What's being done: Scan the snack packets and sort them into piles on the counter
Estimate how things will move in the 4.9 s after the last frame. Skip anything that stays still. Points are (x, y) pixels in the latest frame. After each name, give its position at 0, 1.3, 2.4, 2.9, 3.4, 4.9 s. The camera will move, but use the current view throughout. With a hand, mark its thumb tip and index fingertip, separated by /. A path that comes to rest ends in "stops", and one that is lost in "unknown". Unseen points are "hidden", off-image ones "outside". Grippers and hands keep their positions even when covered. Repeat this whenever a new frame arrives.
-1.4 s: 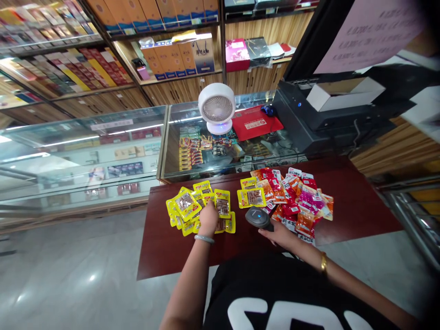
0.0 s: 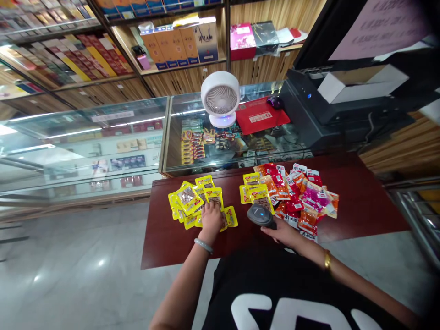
handheld barcode scanner: (261, 216) (261, 219) (258, 221) (257, 214) (259, 215) (249, 215)
yellow snack packet: (228, 218) (264, 198) stops
yellow snack packet: (214, 199) (214, 199) (219, 203) (236, 200) (244, 196) (246, 196)
yellow snack packet: hidden (211, 214) (211, 214) (211, 214) (211, 214) (228, 219)
left hand: (219, 215)/(218, 210) (253, 200)/(254, 198) (214, 215)/(212, 219) (232, 212)/(228, 215) (240, 207)/(236, 209) (227, 227)/(223, 221)
right hand: (261, 228)/(258, 217) (262, 233)/(258, 222) (260, 235)/(255, 224) (258, 228)/(254, 218) (259, 227)/(256, 217) (249, 227)/(247, 220)

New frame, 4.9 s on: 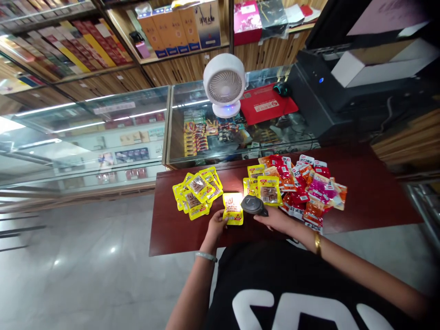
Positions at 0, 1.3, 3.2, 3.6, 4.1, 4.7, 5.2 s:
handheld barcode scanner: (254, 206) (245, 204) (251, 205) stops
yellow snack packet: (233, 209) (250, 215) stops
yellow snack packet: (199, 187) (199, 187) (213, 188) (221, 185) (224, 182) (232, 188) (247, 192)
left hand: (231, 217)/(227, 212) (203, 191)/(200, 194) (213, 196)/(212, 198) (217, 192)/(218, 194) (225, 185)/(224, 191) (231, 192)/(229, 197) (224, 191)/(222, 192)
right hand: (254, 217)/(252, 210) (245, 216)/(244, 209) (250, 217)/(249, 210) stops

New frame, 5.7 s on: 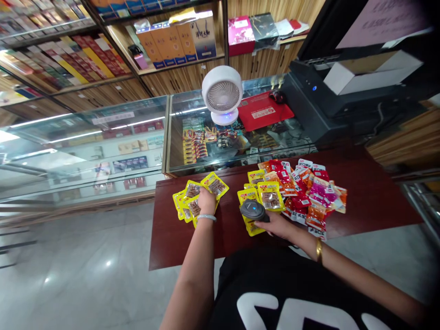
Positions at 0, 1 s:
yellow snack packet: (215, 187) (230, 190)
left hand: (215, 194)/(207, 191) (228, 196)/(225, 197)

